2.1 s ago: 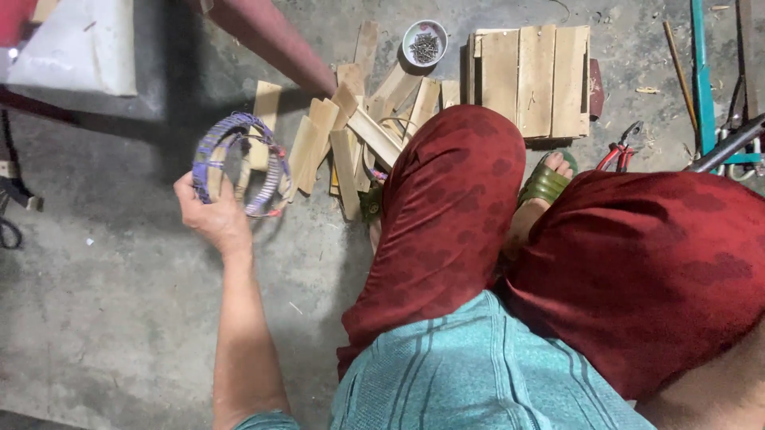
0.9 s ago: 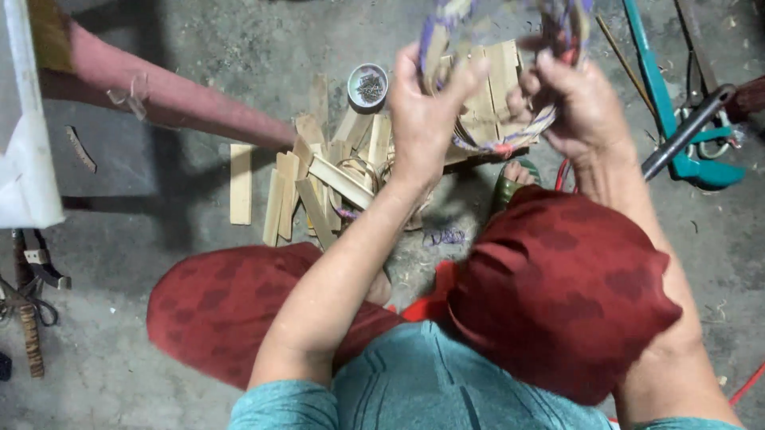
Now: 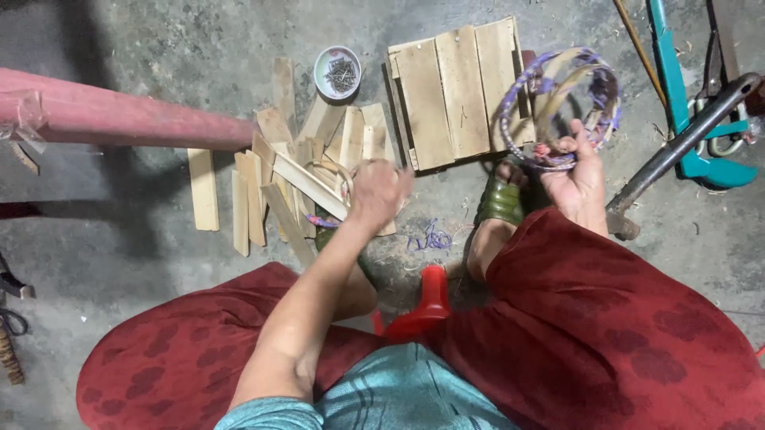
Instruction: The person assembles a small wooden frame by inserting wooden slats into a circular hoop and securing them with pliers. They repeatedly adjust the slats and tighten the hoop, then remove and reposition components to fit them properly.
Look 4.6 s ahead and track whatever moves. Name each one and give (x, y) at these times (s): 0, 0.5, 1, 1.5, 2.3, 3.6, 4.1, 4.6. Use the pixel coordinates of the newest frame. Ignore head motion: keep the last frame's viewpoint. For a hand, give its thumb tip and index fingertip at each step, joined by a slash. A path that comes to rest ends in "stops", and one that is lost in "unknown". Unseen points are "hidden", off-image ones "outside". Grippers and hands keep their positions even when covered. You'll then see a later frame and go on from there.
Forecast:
bunch of purple-wrapped hoops: (559, 107) (602, 85) (618, 82) stops
flat wooden slat: (351, 141) (345, 160) (344, 147) (383, 157) (462, 178) (463, 174) (469, 148) (474, 151)
red-handled pliers: (573, 177) (573, 177) (573, 177) (573, 177) (583, 192) (552, 120) (548, 159) (527, 174)
left hand: (409, 172)/(404, 169) (349, 155)/(333, 143) (339, 129)/(330, 117) (388, 109)/(392, 84) (485, 138)/(486, 114) (492, 128)/(487, 127) (486, 128)/(482, 123) (495, 131)/(487, 143)
right hand: (582, 127)/(577, 122) (619, 113)/(611, 111) (592, 126)/(589, 133) (553, 176)/(589, 160) (596, 192)/(582, 173) (554, 153)/(569, 98) (550, 179)/(546, 138) (541, 195)/(522, 162)

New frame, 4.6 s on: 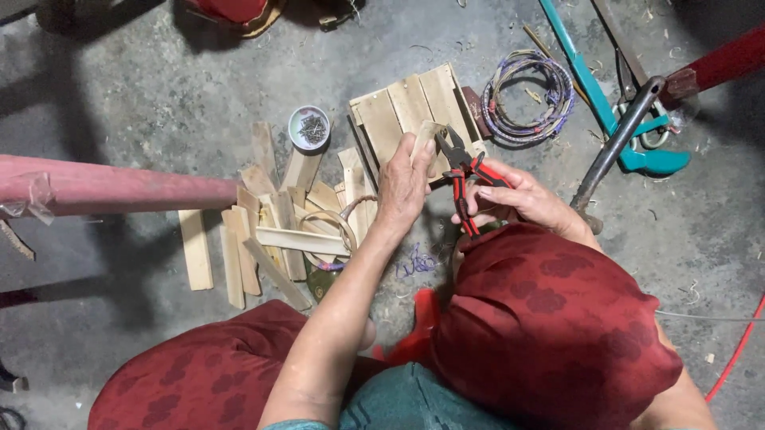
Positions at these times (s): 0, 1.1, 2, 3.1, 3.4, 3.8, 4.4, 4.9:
flat wooden slat: (421, 161) (404, 206) (406, 163) (404, 203) (405, 200) (406, 197) (413, 164) (417, 166)
red-handled pliers: (465, 172) (454, 171) (449, 168) (441, 142) (453, 139) (472, 134) (443, 155) (445, 156)
left hand: (432, 141)/(430, 153) (422, 135)/(435, 153) (422, 152)/(419, 160) (395, 134)/(417, 139) (402, 128)/(425, 149) (400, 129)/(422, 150) (404, 134)/(420, 148) (414, 137)/(427, 160)
right hand: (480, 188)/(460, 163) (466, 223)/(454, 175) (466, 208)/(442, 180) (447, 190)/(458, 130) (467, 185)/(464, 122) (470, 173)/(464, 142) (453, 196)/(435, 208) (453, 203)/(444, 215)

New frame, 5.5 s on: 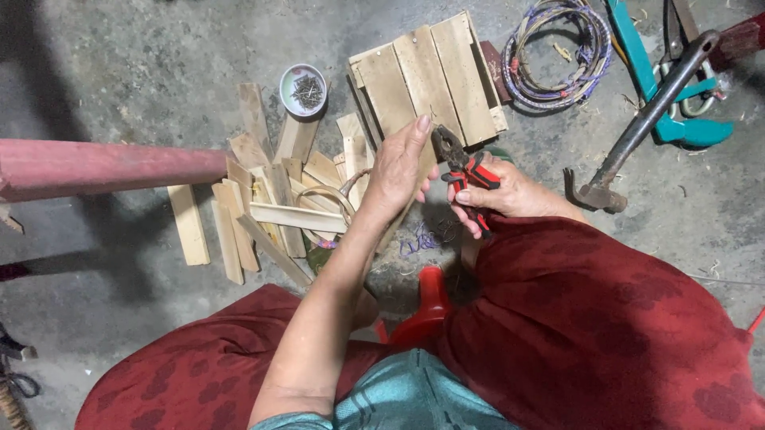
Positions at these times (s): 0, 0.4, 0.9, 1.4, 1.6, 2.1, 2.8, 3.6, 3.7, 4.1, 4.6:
flat wooden slat: (417, 179) (409, 202) (425, 152) (375, 190) (418, 161) (420, 162) (397, 203) (396, 199) (414, 150) (401, 203) (407, 199)
left hand: (424, 116)/(437, 128) (423, 116)/(446, 140) (421, 117)/(437, 131) (424, 132)/(423, 142) (415, 125)/(427, 134) (416, 126)/(426, 133) (426, 152)/(436, 156) (429, 156)/(432, 152) (431, 146)/(423, 129) (435, 155)/(436, 150) (436, 149)/(437, 150)
right hand: (452, 194)/(456, 211) (471, 200)/(460, 208) (468, 194)/(459, 205) (455, 197)/(461, 211) (449, 197)/(459, 212) (453, 199)/(454, 214) (466, 193)/(462, 212) (466, 194)/(461, 214) (456, 190)/(465, 215) (470, 196)/(468, 216) (472, 197)/(467, 217)

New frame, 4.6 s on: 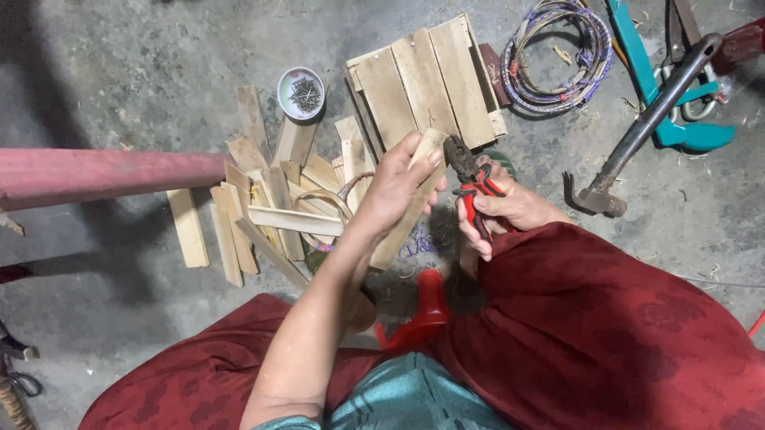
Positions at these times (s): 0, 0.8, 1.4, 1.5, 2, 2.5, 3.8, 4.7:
flat wooden slat: (409, 203) (416, 208) (443, 421) outside outside (395, 405) (389, 327) (306, 221)
red-handled pliers: (472, 182) (484, 200) outside hidden (492, 427) (468, 374) (445, 275) (471, 340)
left hand: (438, 153)/(439, 154) (409, 161)/(425, 162) outside/(475, 306) outside/(485, 382) outside/(447, 387) outside/(415, 336) (386, 318)/(398, 281) (275, 169)/(303, 181)
right hand: (474, 201)/(469, 221) (475, 228)/(468, 232) outside outside outside (473, 411)/(466, 403) (452, 309)/(472, 287) (455, 369)/(461, 372)

